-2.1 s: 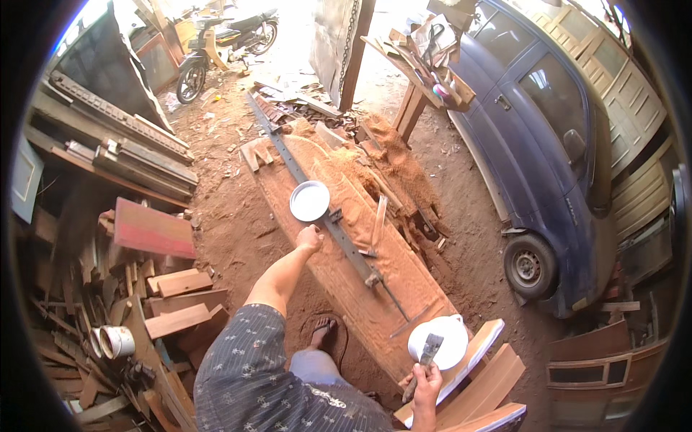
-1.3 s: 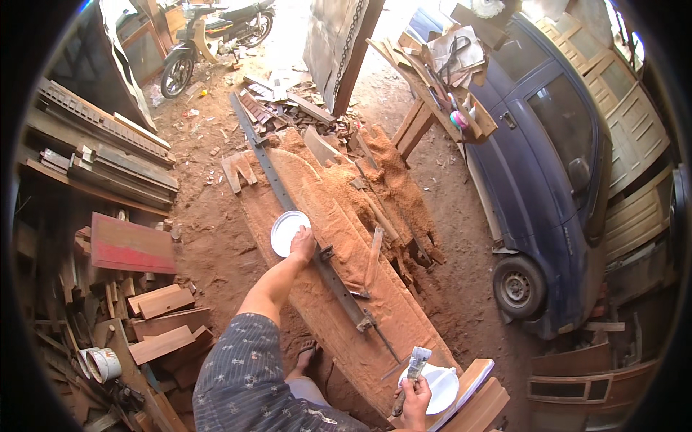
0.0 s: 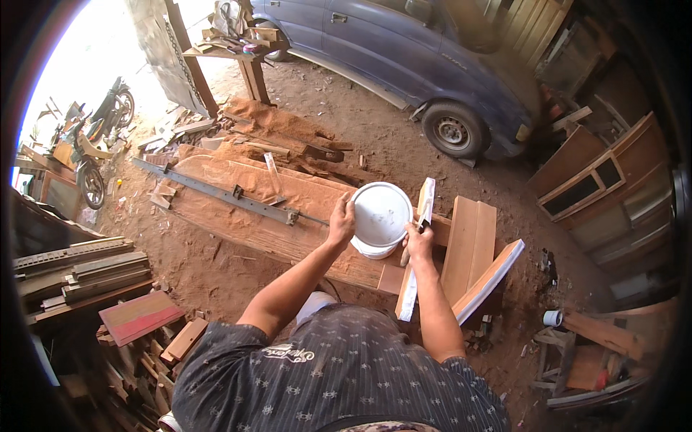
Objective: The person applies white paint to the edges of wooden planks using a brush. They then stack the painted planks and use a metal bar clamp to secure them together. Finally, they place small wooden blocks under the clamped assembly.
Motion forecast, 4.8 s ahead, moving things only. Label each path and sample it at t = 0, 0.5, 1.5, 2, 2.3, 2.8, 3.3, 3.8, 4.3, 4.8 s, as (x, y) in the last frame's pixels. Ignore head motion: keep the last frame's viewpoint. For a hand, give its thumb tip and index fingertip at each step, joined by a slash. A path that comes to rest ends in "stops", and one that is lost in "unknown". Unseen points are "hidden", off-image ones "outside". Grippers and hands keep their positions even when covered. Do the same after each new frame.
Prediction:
round white bucket lid: (381, 214) (377, 223) (380, 223) (394, 223) (398, 225) (397, 225) (392, 223) (382, 221) (364, 210) (330, 301)
white plastic glue bucket: (376, 235) (376, 235) (376, 235) (379, 231) (378, 231) (378, 231) (377, 230) (372, 229) (370, 224) (337, 294)
putty knife: (414, 240) (408, 232) (438, 239) (438, 242) (439, 248) (439, 261) (447, 255) (437, 251) (375, 231) (322, 271)
left hand: (351, 200)/(349, 193) (351, 220)/(346, 217) (347, 217)/(342, 219) (379, 234)/(351, 210) (377, 235)/(350, 209) (378, 234)/(350, 209) (380, 235)/(352, 211) (342, 213)/(346, 222) (376, 218)/(377, 224) (361, 272)/(360, 276)
right hand: (406, 222)/(408, 221) (401, 227)/(403, 227) (435, 247)/(439, 238) (428, 253)/(430, 236) (427, 260)/(429, 244) (424, 269)/(428, 257) (438, 262)/(438, 260) (425, 258)/(428, 255) (378, 242)/(383, 229) (346, 285)/(344, 272)

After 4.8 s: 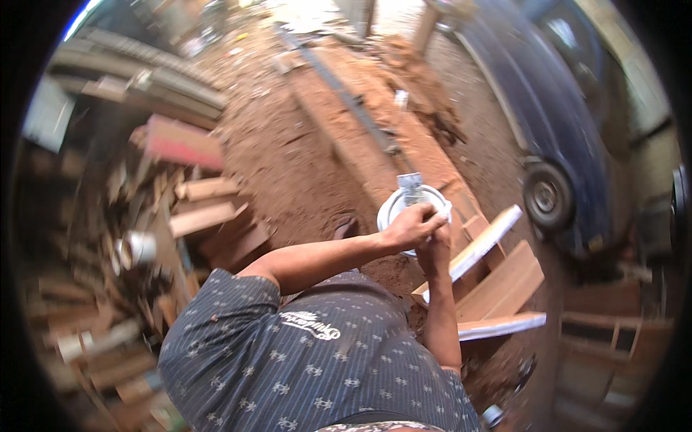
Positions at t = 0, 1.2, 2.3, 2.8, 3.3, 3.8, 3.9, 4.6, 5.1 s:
round white bucket lid: (414, 214) (146, 273) (145, 241) stops
white plastic glue bucket: (414, 219) (162, 273) (156, 243) stops
putty knife: (411, 194) (60, 322) (104, 243) (109, 319) hidden hidden hidden hidden hidden
plain wooden plank: (514, 289) (514, 289) (514, 289) (514, 289) (514, 289) (514, 289) (514, 289) (514, 289) (503, 305)
wooden plank with white-coated edge: (497, 326) (497, 326) (497, 326) (497, 326) (497, 326) (495, 327) (500, 328) (509, 328) (522, 362)
left hand: (443, 218)/(435, 224) (144, 254)/(152, 260) (141, 243)/(148, 246) (197, 255)/(204, 261) (345, 303)/(344, 292) (436, 332)/(440, 319) (439, 333)/(442, 322) (459, 348)/(458, 339) (471, 333)/(482, 311)
right hand: (418, 223)/(423, 212) (337, 274)/(344, 279) (218, 256)/(216, 252) (265, 366)/(263, 364) (406, 397)/(399, 394) (466, 368)/(459, 365) (475, 353)/(466, 350) (516, 328)/(504, 320) (531, 370)/(525, 364)

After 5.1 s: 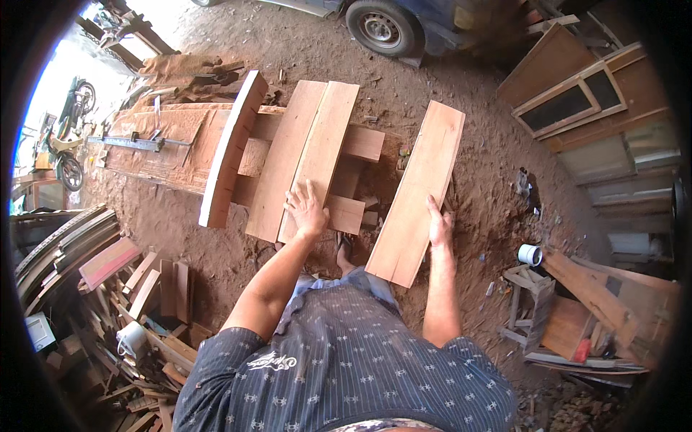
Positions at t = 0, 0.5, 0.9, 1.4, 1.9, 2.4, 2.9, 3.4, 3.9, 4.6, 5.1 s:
plain wooden plank: (321, 157) (320, 153) (299, 145) (336, 147) (339, 162) (343, 162) (339, 165) (343, 167) (340, 165) (340, 154) (344, 156)
wooden plank with white-coated edge: (418, 194) (433, 200) (445, 206) (411, 188) (344, 185) (344, 162) (341, 159) (341, 154) (342, 155) (348, 143) (350, 142)
left hand: (325, 210)/(307, 182) (311, 206)/(300, 176) (283, 199)/(268, 179) (335, 213)/(318, 193) (319, 233)/(329, 236) (334, 228)/(341, 235) (329, 226)/(345, 235) (333, 227)/(345, 237) (330, 225)/(346, 236) (332, 208)/(345, 223) (335, 209)/(348, 226)
right hand: (431, 197)/(428, 194) (446, 208)/(441, 202) (456, 221)/(456, 212) (422, 206)/(422, 203) (343, 204)/(357, 198) (332, 167)/(358, 161) (331, 162)/(351, 134) (331, 151)/(353, 124) (333, 156)/(354, 127) (338, 139)/(362, 112) (339, 138)/(364, 111)

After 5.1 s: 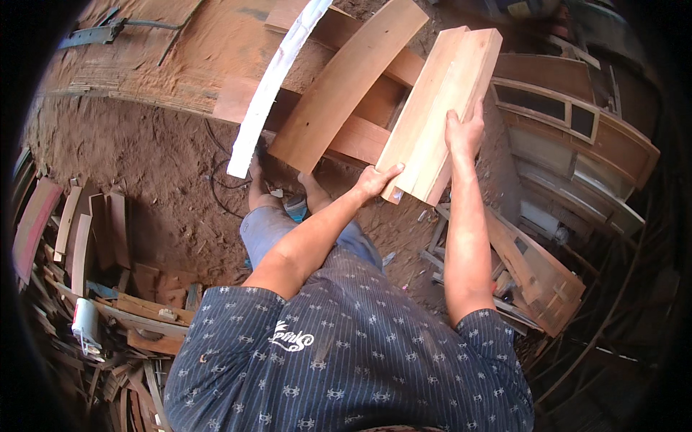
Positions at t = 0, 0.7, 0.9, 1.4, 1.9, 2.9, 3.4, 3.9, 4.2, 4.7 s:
wooden plank with white-coated edge: (272, 79) (272, 79) (272, 79) (272, 79) (272, 79) (272, 79) (272, 79) (272, 79) (272, 79) (294, 56)
plain wooden plank: (421, 112) (420, 115) (430, 114) (415, 106) (423, 110) (385, 98) (390, 101) (406, 25) stops
wooden plank with white-coated edge: (452, 117) (476, 134) (480, 135) (415, 84) (425, 91) (451, 128) (430, 120) (423, 55) stops
left hand: (403, 168)/(392, 177) (394, 164)/(374, 170) (423, 127)/(390, 108) (406, 78)/(393, 51) (421, 82)/(406, 60) (375, 90)/(356, 90) (372, 101)/(356, 93) (360, 106)/(349, 93) (211, 63)/(213, 62) (289, 37)/(305, 58)
right hand: (452, 113)/(481, 100) (448, 109)/(474, 99) (466, 120)/(468, 115) (369, 162)/(361, 159) (387, 149)/(380, 146) (431, 115)/(425, 112) (437, 76)/(434, 77) (441, 88)/(435, 83) (332, 89)/(355, 84) (355, 85)/(384, 89)

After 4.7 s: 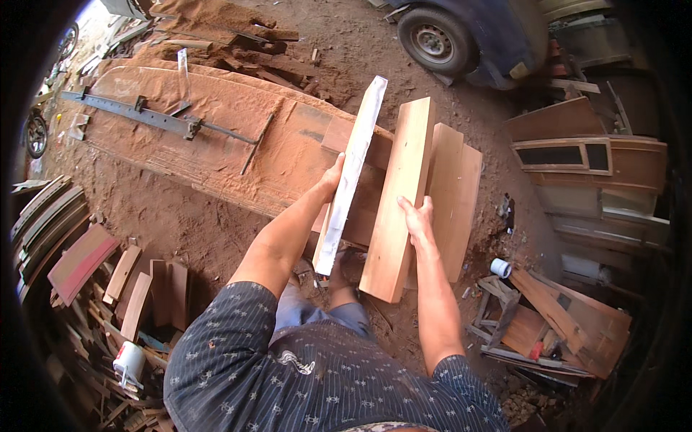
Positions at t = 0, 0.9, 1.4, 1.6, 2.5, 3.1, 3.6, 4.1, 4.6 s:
wooden plank with white-coated edge: (349, 173) (371, 179) stops
plain wooden plank: (397, 200) (384, 180) (382, 180) (382, 175) (376, 175) (396, 183) (374, 174) stops
left hand: (343, 155)/(357, 172) (358, 158)/(357, 172) (357, 158)/(359, 172) (357, 158)/(360, 171) stops
right hand: (400, 199)/(421, 196) (394, 184)/(423, 166) (392, 188)/(421, 170) (393, 182)/(422, 164) (384, 180)/(417, 159) (402, 191)/(436, 175) (382, 179)/(415, 161) stops

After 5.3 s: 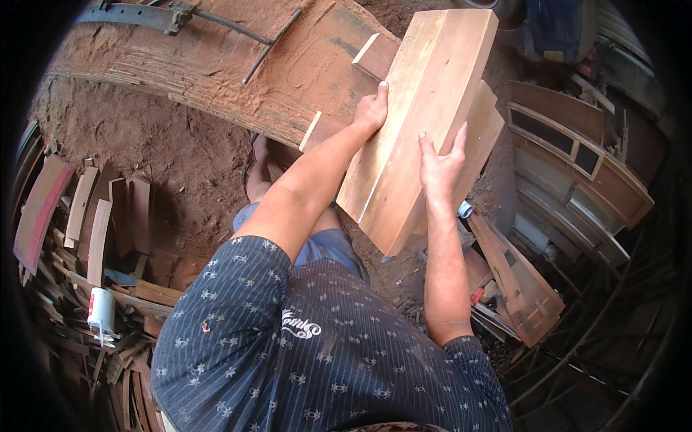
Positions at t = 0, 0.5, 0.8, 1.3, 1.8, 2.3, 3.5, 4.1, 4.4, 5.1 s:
wooden plank with white-coated edge: (393, 113) (392, 115) (389, 113) (394, 113) (389, 112) (378, 118) (384, 108) (384, 108) (373, 105) (379, 110)
plain wooden plank: (431, 127) (433, 129) (431, 129) (433, 132) (437, 131) (403, 135) (401, 124) (401, 124) (381, 113) (398, 125)
plain wooden plank: (480, 108) (480, 108) (480, 108) (480, 108) (480, 108) (480, 108) (475, 184) (459, 174) (465, 179) (453, 167)
wooden plank with white-coated edge: (486, 140) (486, 140) (486, 140) (486, 140) (486, 140) (486, 140) (489, 193) (479, 195) stops
left hand: (385, 84)/(381, 105) (383, 82)/(380, 105) (379, 85)/(375, 98) (372, 162)/(371, 135) (397, 105)/(369, 106) (382, 129)/(350, 99) (434, 166)/(433, 137) (419, 172)/(422, 146) (378, 96)/(353, 81) (385, 111)/(354, 101)
right hand: (424, 135)/(466, 123) (425, 134)/(466, 122) (423, 132)/(463, 120) (425, 133)/(464, 121) (438, 137)/(460, 134) (407, 142)/(412, 139) (464, 170)/(470, 170) (442, 174)/(452, 172) (447, 172)/(450, 167) (456, 172)/(453, 165)

